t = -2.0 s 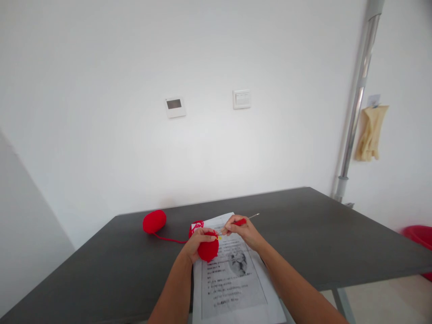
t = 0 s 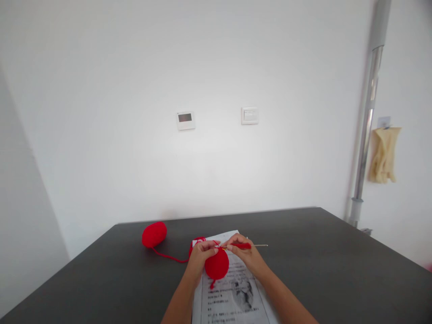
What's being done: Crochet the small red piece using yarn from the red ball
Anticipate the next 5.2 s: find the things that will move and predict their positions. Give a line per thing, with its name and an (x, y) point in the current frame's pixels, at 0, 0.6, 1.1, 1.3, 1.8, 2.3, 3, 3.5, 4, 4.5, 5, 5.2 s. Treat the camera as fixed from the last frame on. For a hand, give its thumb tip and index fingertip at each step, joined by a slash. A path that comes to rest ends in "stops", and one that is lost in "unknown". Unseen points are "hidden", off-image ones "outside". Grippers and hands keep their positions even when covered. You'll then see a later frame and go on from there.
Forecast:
red-handled crochet hook: (243, 246) (244, 246) (244, 248) (243, 250) (244, 246) (245, 247) (239, 253) (236, 258) (236, 260) (232, 261) (232, 259) (236, 254)
right hand: (229, 245)/(228, 248) (230, 246)/(230, 249) (229, 247)/(228, 249) (228, 248)/(226, 249) (229, 245)/(228, 247) (230, 247)/(228, 251) (226, 252)/(224, 257) (224, 254)/(221, 260) (224, 255)/(222, 256) (222, 256)/(215, 254) (223, 253)/(218, 254) (226, 251)/(222, 251)

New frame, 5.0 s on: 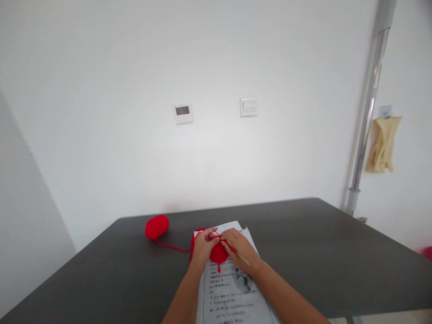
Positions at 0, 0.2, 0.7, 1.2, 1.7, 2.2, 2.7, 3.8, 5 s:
small round red crochet piece: (219, 251) (217, 249) (216, 249) (216, 250) (217, 252) (215, 252) (217, 257) (217, 254) (210, 252)
red-handled crochet hook: (232, 248) (235, 243) (241, 236) (243, 235) (243, 234) (239, 238) (238, 242) (234, 248) (240, 238)
right hand: (223, 242)/(219, 243) (226, 240)/(222, 240) (228, 235)/(228, 239) (230, 235)/(230, 237) (229, 235)/(228, 236) (226, 237)/(221, 237) (224, 241)/(220, 241) (225, 242)/(218, 238) (226, 237)/(224, 240)

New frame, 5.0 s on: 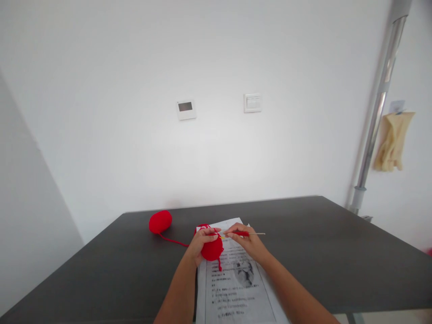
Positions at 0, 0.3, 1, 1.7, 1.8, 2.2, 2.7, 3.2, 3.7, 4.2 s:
red-handled crochet hook: (242, 234) (243, 233) (244, 232) (245, 232) (245, 231) (246, 231) (246, 230) (238, 234) (234, 241) (234, 243)

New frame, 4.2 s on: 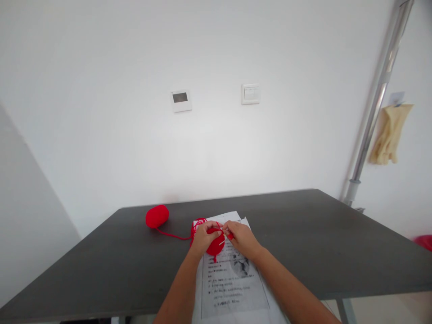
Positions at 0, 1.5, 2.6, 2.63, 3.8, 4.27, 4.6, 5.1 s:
red-handled crochet hook: (230, 236) (245, 223) (243, 225) (243, 225) (239, 229) (238, 229) (238, 232) (238, 233)
right hand: (228, 232)/(224, 233) (237, 213)/(231, 216) (237, 214)/(233, 227) (237, 214)/(233, 227) (230, 219)/(229, 231) (228, 220)/(227, 232) (227, 225)/(226, 231) (227, 227)/(223, 230)

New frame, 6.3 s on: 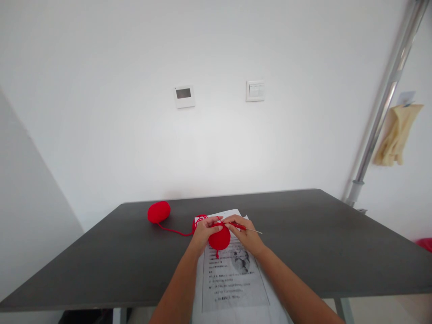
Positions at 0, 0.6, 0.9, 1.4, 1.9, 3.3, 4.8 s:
red-handled crochet hook: (240, 226) (243, 220) (243, 225) (245, 219) (245, 221) (233, 236) (238, 227)

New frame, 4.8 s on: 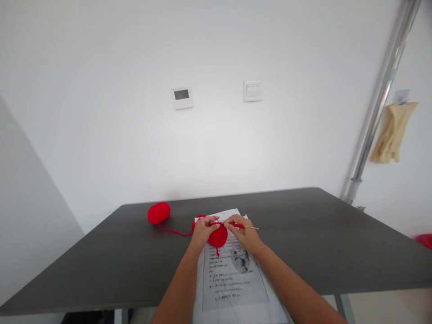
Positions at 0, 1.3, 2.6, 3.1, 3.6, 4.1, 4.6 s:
small round red crochet piece: (217, 236) (217, 240) (217, 237) (216, 238) (213, 235) (212, 240) (215, 246)
red-handled crochet hook: (238, 226) (242, 222) (238, 228) (235, 237) (235, 231) stops

